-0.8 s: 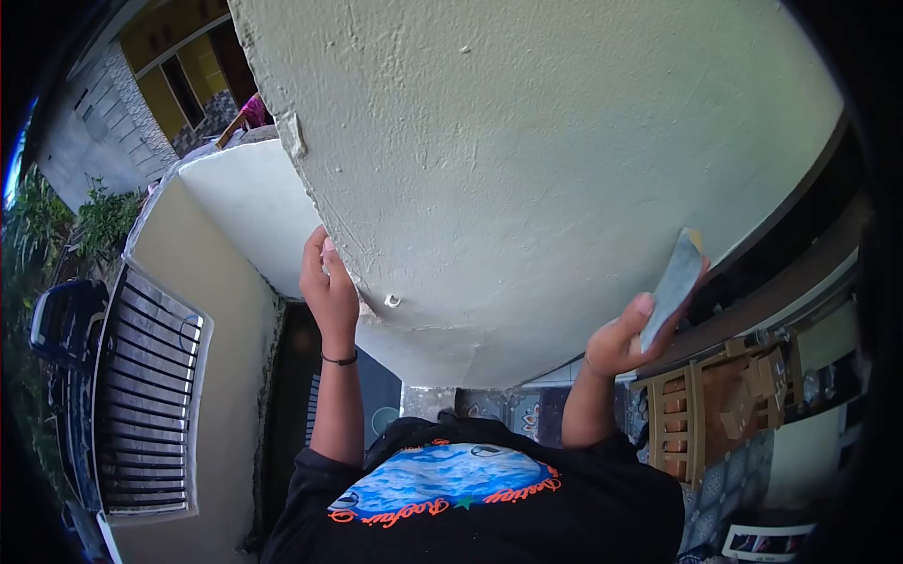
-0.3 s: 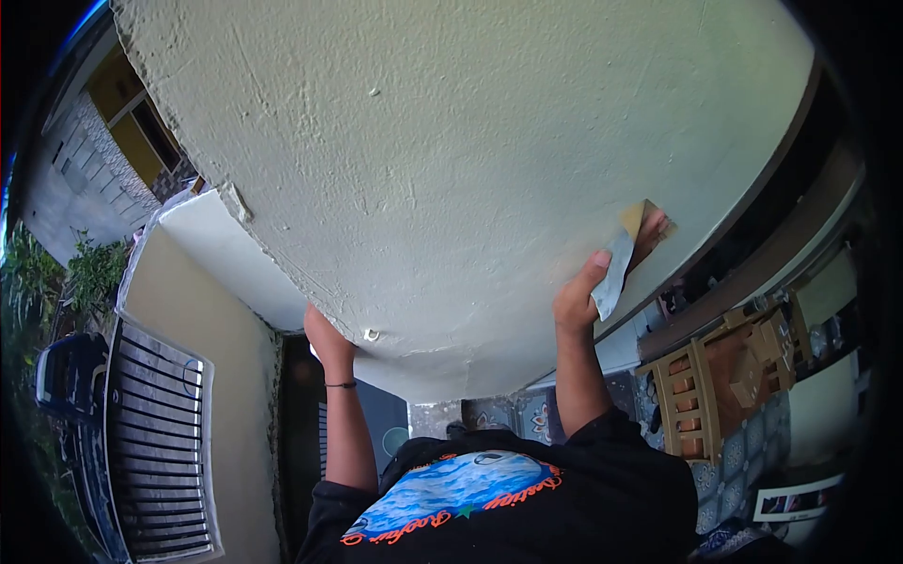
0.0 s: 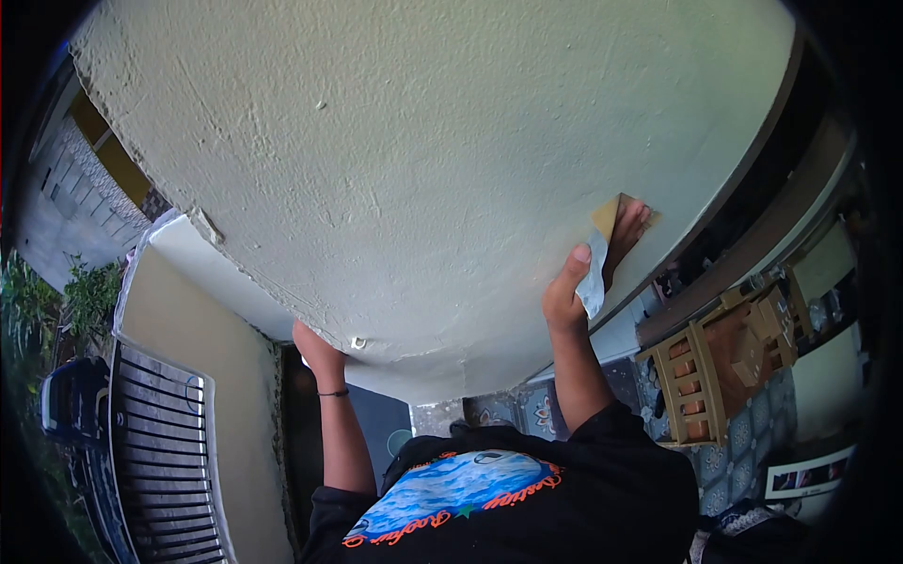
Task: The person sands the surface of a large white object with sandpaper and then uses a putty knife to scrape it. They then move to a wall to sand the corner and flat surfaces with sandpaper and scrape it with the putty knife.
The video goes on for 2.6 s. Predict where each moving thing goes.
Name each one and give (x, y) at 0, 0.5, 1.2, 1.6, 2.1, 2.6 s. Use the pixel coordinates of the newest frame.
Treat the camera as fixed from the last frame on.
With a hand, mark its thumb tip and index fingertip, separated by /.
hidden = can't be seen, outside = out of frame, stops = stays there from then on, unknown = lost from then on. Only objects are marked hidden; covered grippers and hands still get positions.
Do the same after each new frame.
folded tan and pale blue sandpaper sheet: (602, 247) (620, 236) (598, 236) (538, 260) (528, 238) (454, 260)
right hand: (583, 251)/(628, 204) (602, 236)/(652, 196) (572, 228)/(628, 183) (511, 267)/(565, 218) (508, 241)/(548, 187) (443, 280)/(461, 216)

